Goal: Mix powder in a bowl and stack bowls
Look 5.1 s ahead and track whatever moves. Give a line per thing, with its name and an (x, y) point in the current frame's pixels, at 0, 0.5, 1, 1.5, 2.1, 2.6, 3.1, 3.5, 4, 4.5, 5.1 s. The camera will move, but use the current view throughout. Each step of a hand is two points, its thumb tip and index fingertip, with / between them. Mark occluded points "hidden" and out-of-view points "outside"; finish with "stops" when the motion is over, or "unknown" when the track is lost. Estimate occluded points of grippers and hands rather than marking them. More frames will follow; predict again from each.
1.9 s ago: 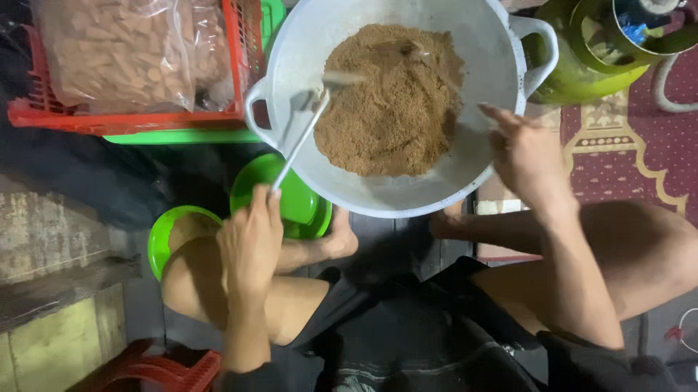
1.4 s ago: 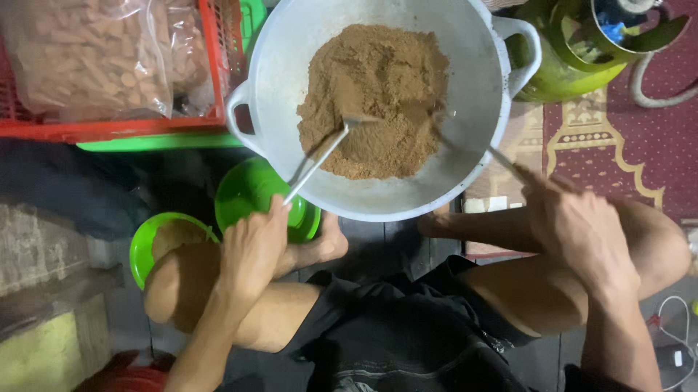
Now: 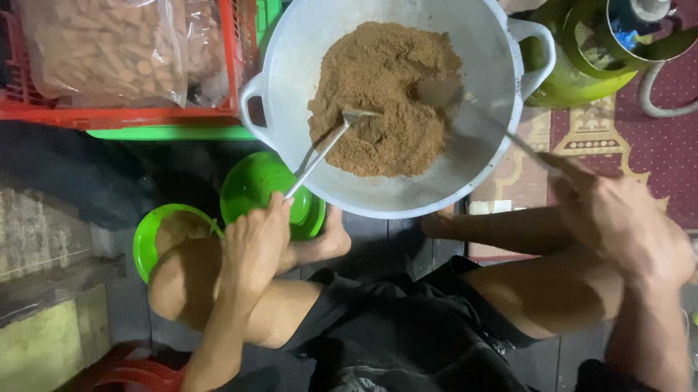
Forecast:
metal spatula: (326, 150) (330, 152) (309, 126) (332, 158) (341, 146) (338, 137) (326, 148) (317, 123) (329, 135) (328, 145) (371, 136)
metal spatula: (497, 127) (462, 129) (432, 112) (469, 91) (450, 90) (459, 95) (468, 135) (472, 134) (474, 130) (485, 123) (417, 132)
left hand: (287, 206)/(274, 214) (290, 200)/(274, 205) (265, 191)/(250, 198) (296, 210)/(280, 216) (302, 191)/(286, 196) (300, 178)/(287, 185) (290, 188)/(276, 197) (281, 182)/(266, 188) (294, 185)/(281, 193) (292, 193)/(276, 201) (334, 183)/(328, 186)
right hand: (555, 189)/(553, 170) (512, 167)/(502, 146) (488, 160)/(473, 132) (524, 130)/(505, 116) (514, 108)/(516, 130) (509, 121)/(505, 119) (515, 160)/(511, 152) (531, 175)/(520, 146) (532, 169)/(520, 148) (540, 172)/(529, 142) (456, 197)/(446, 165)

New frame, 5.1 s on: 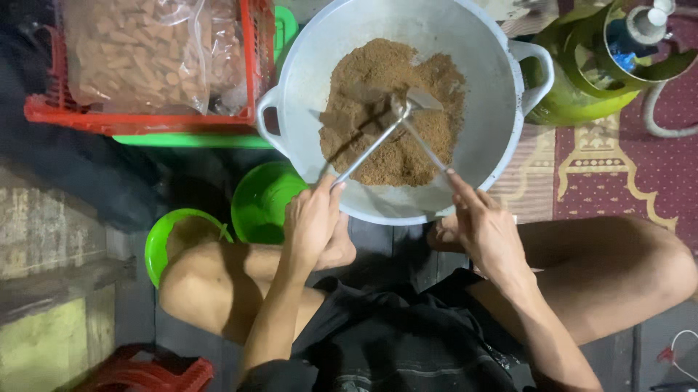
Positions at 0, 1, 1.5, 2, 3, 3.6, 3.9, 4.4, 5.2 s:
metal spatula: (376, 143) (348, 142) (330, 124) (283, 144) (312, 181) (320, 171) (286, 125) (330, 146) (309, 161)
metal spatula: (420, 139) (467, 108) (491, 114) (525, 151) (473, 128) (496, 110) (477, 152) (506, 97) (487, 151)
left hand: (339, 186)/(334, 190) (309, 193)/(309, 205) (291, 189)/(296, 211) (249, 184)/(231, 196) (268, 219)/(251, 220) (282, 215)/(265, 212) (252, 166)/(237, 166) (288, 185)/(276, 190) (269, 203)/(253, 206)
right hand: (457, 201)/(447, 171) (505, 188)/(498, 156) (526, 185)/(522, 153) (580, 160)/(582, 168) (531, 149)/(540, 149) (555, 148)/(560, 133) (522, 163)/(527, 171) (557, 140)/(552, 132) (569, 178)/(564, 188)

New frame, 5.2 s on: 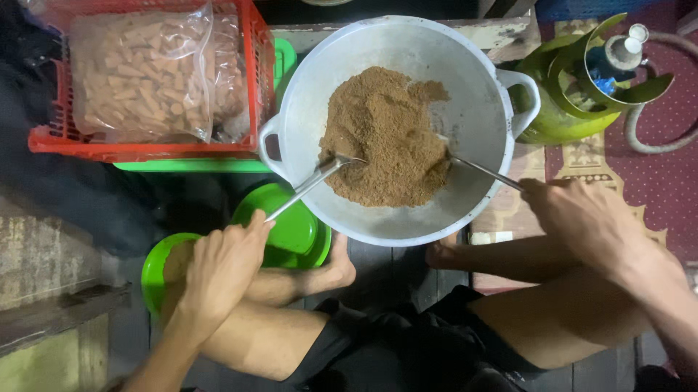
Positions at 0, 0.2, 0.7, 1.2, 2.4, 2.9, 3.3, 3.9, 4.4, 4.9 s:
metal spatula: (311, 185) (333, 175) (323, 181) (338, 181) (322, 180) (300, 167) (318, 168) (339, 177) (363, 155) (357, 154)
metal spatula: (482, 170) (446, 157) (450, 175) (466, 166) (477, 145) (468, 142) (475, 149) (480, 135) (418, 139) (434, 129)
left hand: (272, 227)/(257, 231) (288, 216)/(274, 214) (284, 221)/(270, 223) (299, 218)/(282, 221) (287, 220)/(274, 225) (276, 205)/(263, 209) (285, 214)/(272, 211) (306, 219)/(290, 224) (328, 200)/(318, 200) (321, 204)/(311, 202)
right hand: (562, 194)/(558, 204) (510, 196)/(498, 169) (517, 203)/(503, 200) (529, 194)/(519, 178) (562, 189)/(558, 187) (516, 167)/(538, 184) (570, 194)/(560, 188) (530, 215)/(525, 178) (457, 225)/(448, 186) (464, 220)/(464, 179)

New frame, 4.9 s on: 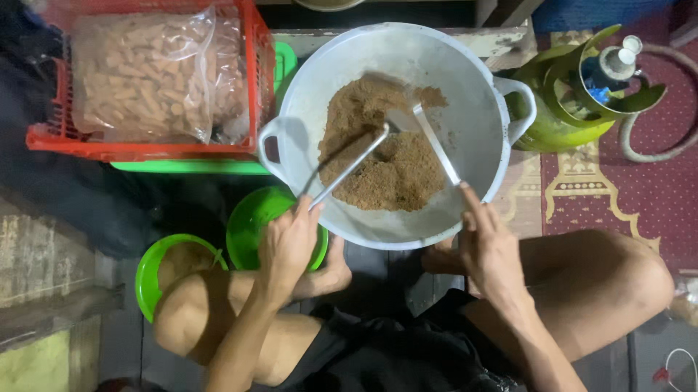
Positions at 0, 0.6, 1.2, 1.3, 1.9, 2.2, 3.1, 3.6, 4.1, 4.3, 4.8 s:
metal spatula: (357, 162) (378, 164) (367, 159) (344, 150) (325, 133) (329, 154) (314, 176) (336, 179) (349, 178) (360, 178) (311, 166)
metal spatula: (433, 139) (407, 175) (415, 162) (459, 154) (481, 123) (453, 139) (498, 150) (453, 182) (484, 136) (394, 174) (424, 151)
left hand: (320, 210)/(310, 208) (335, 219)/(332, 218) (326, 226)/(322, 222) (307, 219)/(305, 218) (296, 181)/(283, 179) (288, 202)/(277, 208) (275, 224)/(258, 230) (299, 220)/(285, 227) (313, 226)/(302, 229) (326, 224)/(318, 222) (280, 225)/(280, 228)
right hand: (460, 229)/(462, 189) (445, 225)/(436, 200) (461, 224)/(447, 193) (490, 210)/(476, 179) (514, 168)/(503, 143) (501, 166)/(479, 144) (571, 193)/(550, 179) (500, 201)/(485, 188) (520, 227)/(513, 194) (443, 245)/(430, 209) (453, 224)/(450, 189)

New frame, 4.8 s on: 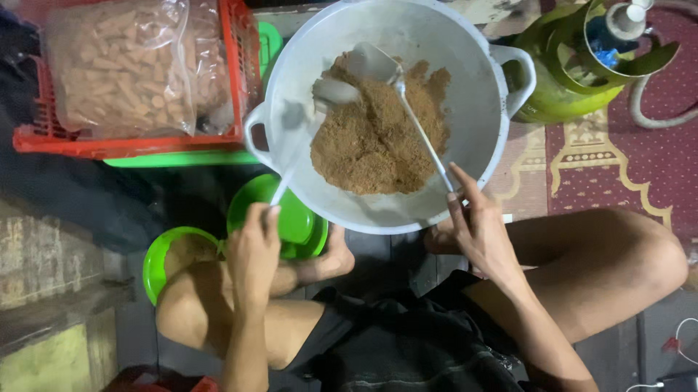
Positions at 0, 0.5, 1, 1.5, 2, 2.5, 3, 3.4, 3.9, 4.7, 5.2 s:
metal spatula: (301, 147) (360, 139) (365, 149) (341, 160) (321, 148) (277, 127) (317, 132) (291, 172) (329, 165) (319, 160) (323, 160)
metal spatula: (418, 125) (402, 144) (401, 150) (456, 87) (415, 131) (508, 141) (429, 147) (464, 82) (485, 94) (466, 128) (544, 83)
left hand: (272, 210)/(274, 212) (326, 210)/(321, 206) (326, 218)/(320, 212) (308, 214)/(303, 217) (288, 209)/(283, 214) (231, 154)/(231, 152) (282, 175)/(270, 176) (251, 227)/(235, 233) (294, 210)/(280, 214) (277, 210)/(265, 215) (279, 207)/(267, 213)
right hand: (450, 201)/(446, 165) (449, 208)/(435, 179) (449, 208)/(435, 180) (482, 201)/(480, 158) (471, 210)/(460, 174) (562, 128)/(561, 145) (473, 160)/(457, 145) (521, 116)/(502, 92) (554, 128)/(538, 115) (537, 161)/(514, 129) (612, 144)/(601, 113)

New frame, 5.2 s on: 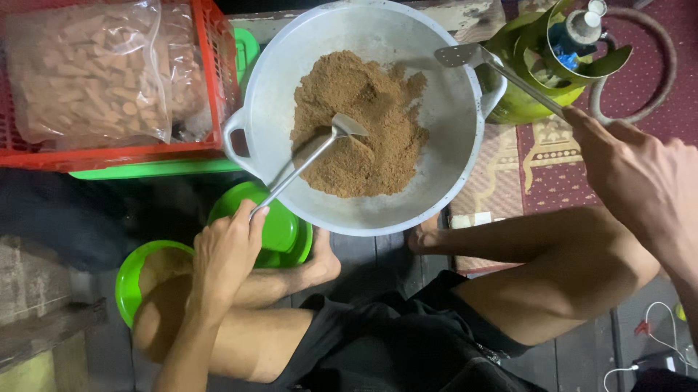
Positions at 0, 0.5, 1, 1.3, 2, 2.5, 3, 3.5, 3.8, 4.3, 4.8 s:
metal spatula: (306, 163) (307, 164) (305, 165) (305, 165) (312, 164) (308, 164) (290, 188) (309, 160) (276, 167) (298, 179) (281, 180)
metal spatula: (516, 79) (514, 97) (531, 68) (541, 94) (533, 139) (519, 144) (482, 139) (438, 132) (456, 92) (465, 111) (443, 150)
left hand: (264, 213)/(251, 220) (264, 212)/(251, 219) (264, 212)/(252, 219) (265, 211)/(253, 218) (271, 211)/(257, 215) (266, 211)/(254, 215) (248, 230)/(229, 238) (272, 210)/(263, 217) (232, 223)/(215, 236) (257, 221)/(240, 224) (241, 230)/(222, 241)
right hand: (581, 135)/(569, 106) (582, 147)/(564, 115) (606, 121)/(591, 91) (615, 149)/(601, 126) (616, 195)/(600, 171) (596, 200)/(582, 168) (539, 152)/(542, 154) (489, 168)/(471, 139) (500, 126)/(496, 107) (531, 138)/(519, 129) (485, 171)/(469, 147)

